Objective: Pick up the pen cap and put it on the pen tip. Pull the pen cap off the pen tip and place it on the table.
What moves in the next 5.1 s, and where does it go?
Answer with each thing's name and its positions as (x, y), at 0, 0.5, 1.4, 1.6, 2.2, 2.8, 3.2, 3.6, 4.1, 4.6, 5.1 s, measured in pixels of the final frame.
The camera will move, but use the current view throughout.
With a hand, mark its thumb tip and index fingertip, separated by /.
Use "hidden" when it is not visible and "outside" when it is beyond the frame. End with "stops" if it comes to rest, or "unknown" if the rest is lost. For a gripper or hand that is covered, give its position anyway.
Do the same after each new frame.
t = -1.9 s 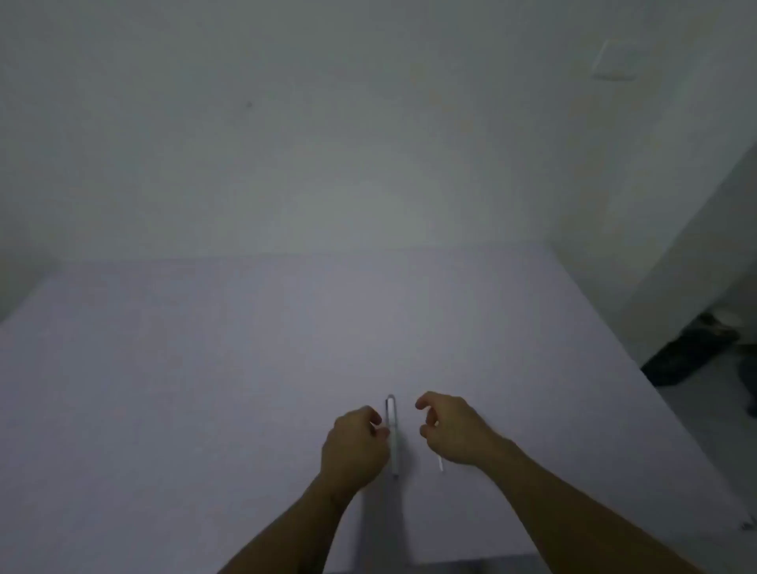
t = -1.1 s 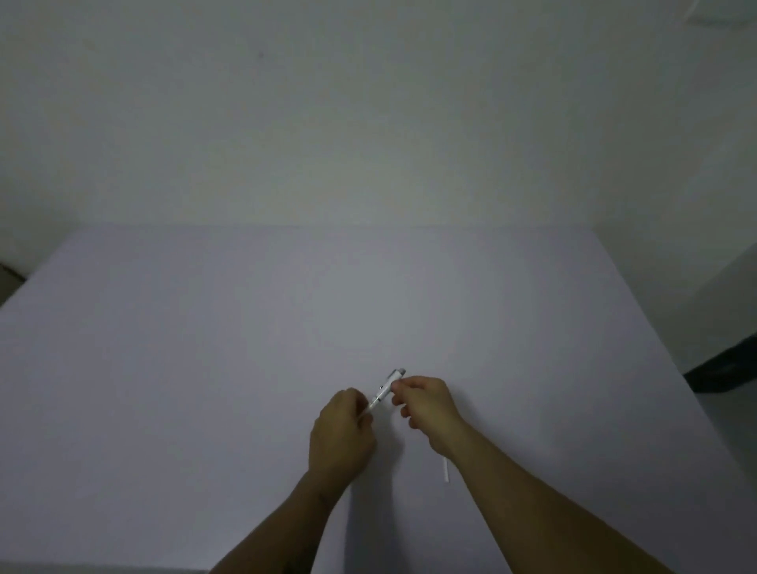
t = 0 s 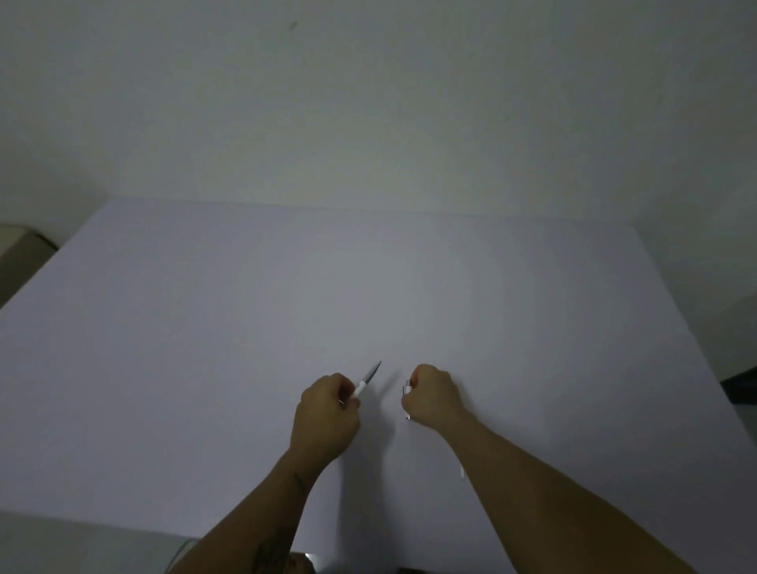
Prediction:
white pen barrel: (356, 392) (357, 401) (327, 393) (326, 391) (330, 400) (330, 406) (331, 412) (327, 410) (323, 412) (317, 409) (314, 407)
metal pen tip section: (371, 373) (375, 382) (351, 382) (355, 382) (360, 385) (359, 393) (359, 399) (357, 395) (353, 398) (348, 393) (343, 394)
left hand: (355, 397)/(354, 395) (353, 409)/(356, 405) (324, 392)/(329, 395) (322, 389)/(327, 392) (327, 399)/(332, 401) (326, 406)/(332, 408) (328, 409)/(333, 413) (321, 409)/(327, 412) (319, 411)/(323, 414) (315, 408)/(318, 412) (312, 407)/(314, 409)
right hand: (410, 396)/(412, 394) (388, 381)/(383, 382) (357, 373)/(353, 373) (357, 383)/(351, 370) (367, 393)/(358, 376) (368, 391)/(359, 384) (365, 391)/(362, 400) (368, 397)/(353, 386) (357, 396)/(351, 401) (355, 403)/(347, 388) (357, 396)/(344, 386)

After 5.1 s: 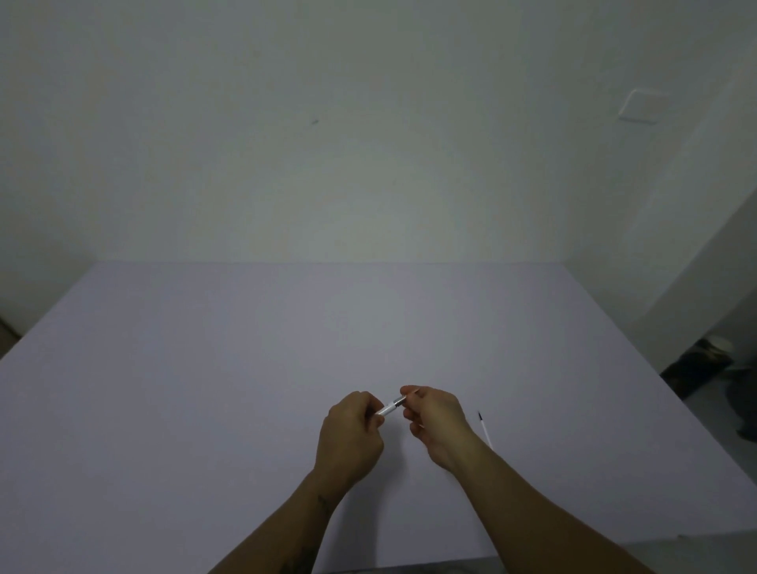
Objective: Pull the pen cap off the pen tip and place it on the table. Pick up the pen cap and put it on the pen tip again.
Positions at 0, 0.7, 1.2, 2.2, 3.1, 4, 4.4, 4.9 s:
white pen barrel: (383, 412) (384, 408) (383, 409) (379, 430) (406, 431) (457, 436) (456, 433) (434, 423)
metal pen tip section: (403, 399) (407, 394) (422, 386) hidden (420, 422) stops
clear refill with dark ink: hidden hidden (404, 397) (388, 403) (453, 385) (514, 440) stops
white refill with black tip: (487, 436) (487, 436) (487, 436) (487, 436) (487, 436) (487, 436) (489, 428) (462, 376)
left hand: (375, 416)/(380, 416) (375, 412)/(382, 413) (372, 407)/(381, 406) (381, 438)/(380, 435) (408, 438)/(409, 432) (457, 444)/(459, 440) (456, 439)/(458, 438) (429, 426)/(436, 425)
right hand: (412, 401)/(400, 395) (405, 399)/(396, 391) (423, 393)/(412, 379) (417, 423)/(418, 408) (456, 381)/(449, 384) (509, 433)/(512, 430) (489, 439)/(491, 433) (462, 381)/(458, 390)

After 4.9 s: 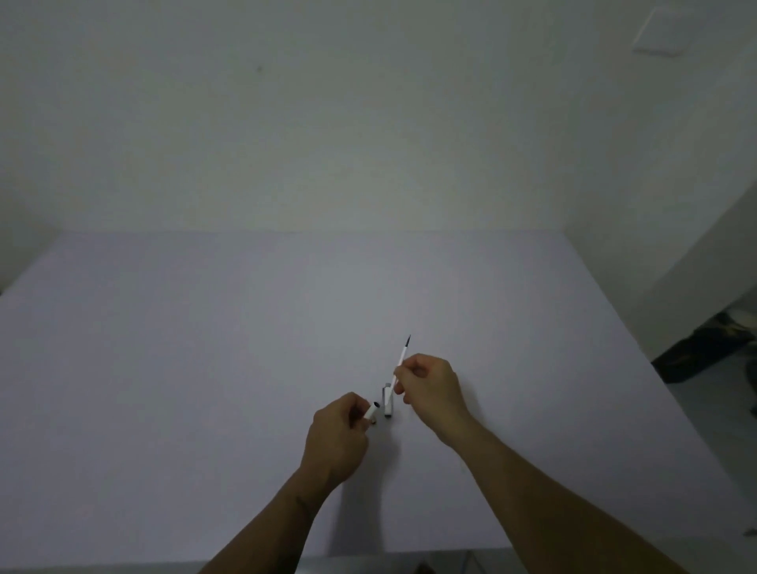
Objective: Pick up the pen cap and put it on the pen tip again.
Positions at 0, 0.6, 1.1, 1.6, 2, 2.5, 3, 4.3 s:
white pen barrel: (369, 414) (330, 423) (312, 424) (310, 419) (317, 418) (316, 418) (315, 417) (313, 425)
metal pen tip section: (368, 407) (368, 407) (368, 407) (353, 400) (361, 372) (347, 382) (363, 377) (343, 414)
white refill with black tip: (399, 367) (343, 392) (318, 407) (322, 396) (332, 397) (334, 402) (335, 400) hidden
left hand: (364, 417)/(370, 417) (328, 430)/(329, 428) (310, 429)/(311, 428) (310, 427)/(307, 424) (318, 424)/(314, 425) (315, 424)/(315, 422) (315, 424)/(313, 420) (307, 426)/(312, 423)
right hand: (402, 371)/(397, 380) (340, 400)/(339, 408) (373, 415)/(376, 419) (355, 411)/(357, 414) (355, 378)/(354, 373) (341, 390)/(338, 386) (356, 385)/(353, 379) (343, 418)/(346, 413)

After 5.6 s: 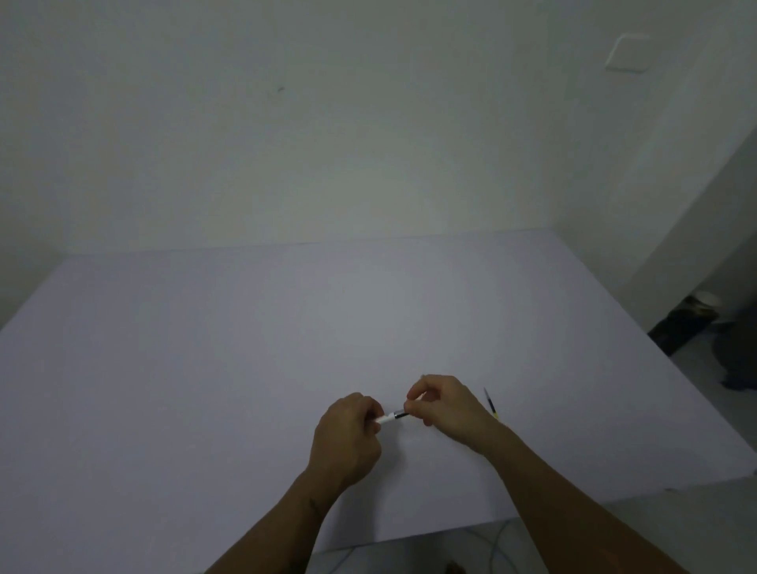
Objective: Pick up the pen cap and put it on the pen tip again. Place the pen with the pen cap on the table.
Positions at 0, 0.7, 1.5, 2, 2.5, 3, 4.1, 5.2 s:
white pen barrel: (382, 419) (382, 413) (380, 415) (382, 417) (385, 417) (392, 410) (402, 392) (379, 383)
white pen cap with clip: (425, 382) (425, 382) (425, 382) (425, 382) (425, 382) (425, 382) (425, 382) (423, 343)
metal pen tip section: (403, 413) (405, 406) (402, 409) (402, 411) (406, 410) (413, 403) (421, 382) (397, 368)
left hand: (375, 418)/(382, 416) (374, 416)/(382, 411) (372, 418)/(379, 413) (373, 421)/(381, 417) (376, 419)/(383, 415) (382, 412)/(389, 408) (396, 390)/(400, 390) (375, 388)/(379, 384)
right hand: (404, 404)/(408, 405) (405, 384)/(414, 418) (404, 397)/(408, 417) (405, 408)/(401, 408) (407, 394)/(410, 421) (419, 394)/(414, 402) (443, 373)/(446, 378) (426, 349)/(424, 343)

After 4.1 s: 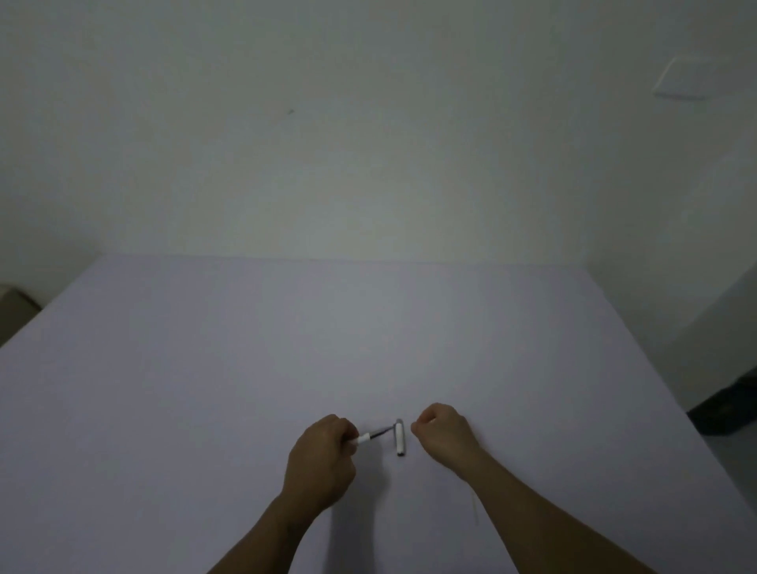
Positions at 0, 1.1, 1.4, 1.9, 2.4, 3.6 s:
white pen barrel: (358, 440) (335, 425) (330, 428) (324, 413) (346, 428) (421, 522)
white pen cap with clip: (400, 438) (387, 390) (365, 405) (347, 395) (374, 402) (410, 455)
metal pen tip section: (381, 432) (357, 412) (348, 418) hidden hidden hidden
left hand: (352, 437)/(357, 437) (330, 431)/(334, 427) (326, 432)/(330, 427) (315, 421)/(323, 417) (344, 434)/(342, 433) (347, 486)/(339, 442)
right hand: (413, 424)/(416, 430) (390, 397)/(387, 391) (369, 411)/(365, 404) (349, 400)/(343, 398) (368, 408)/(371, 402) (407, 461)/(411, 444)

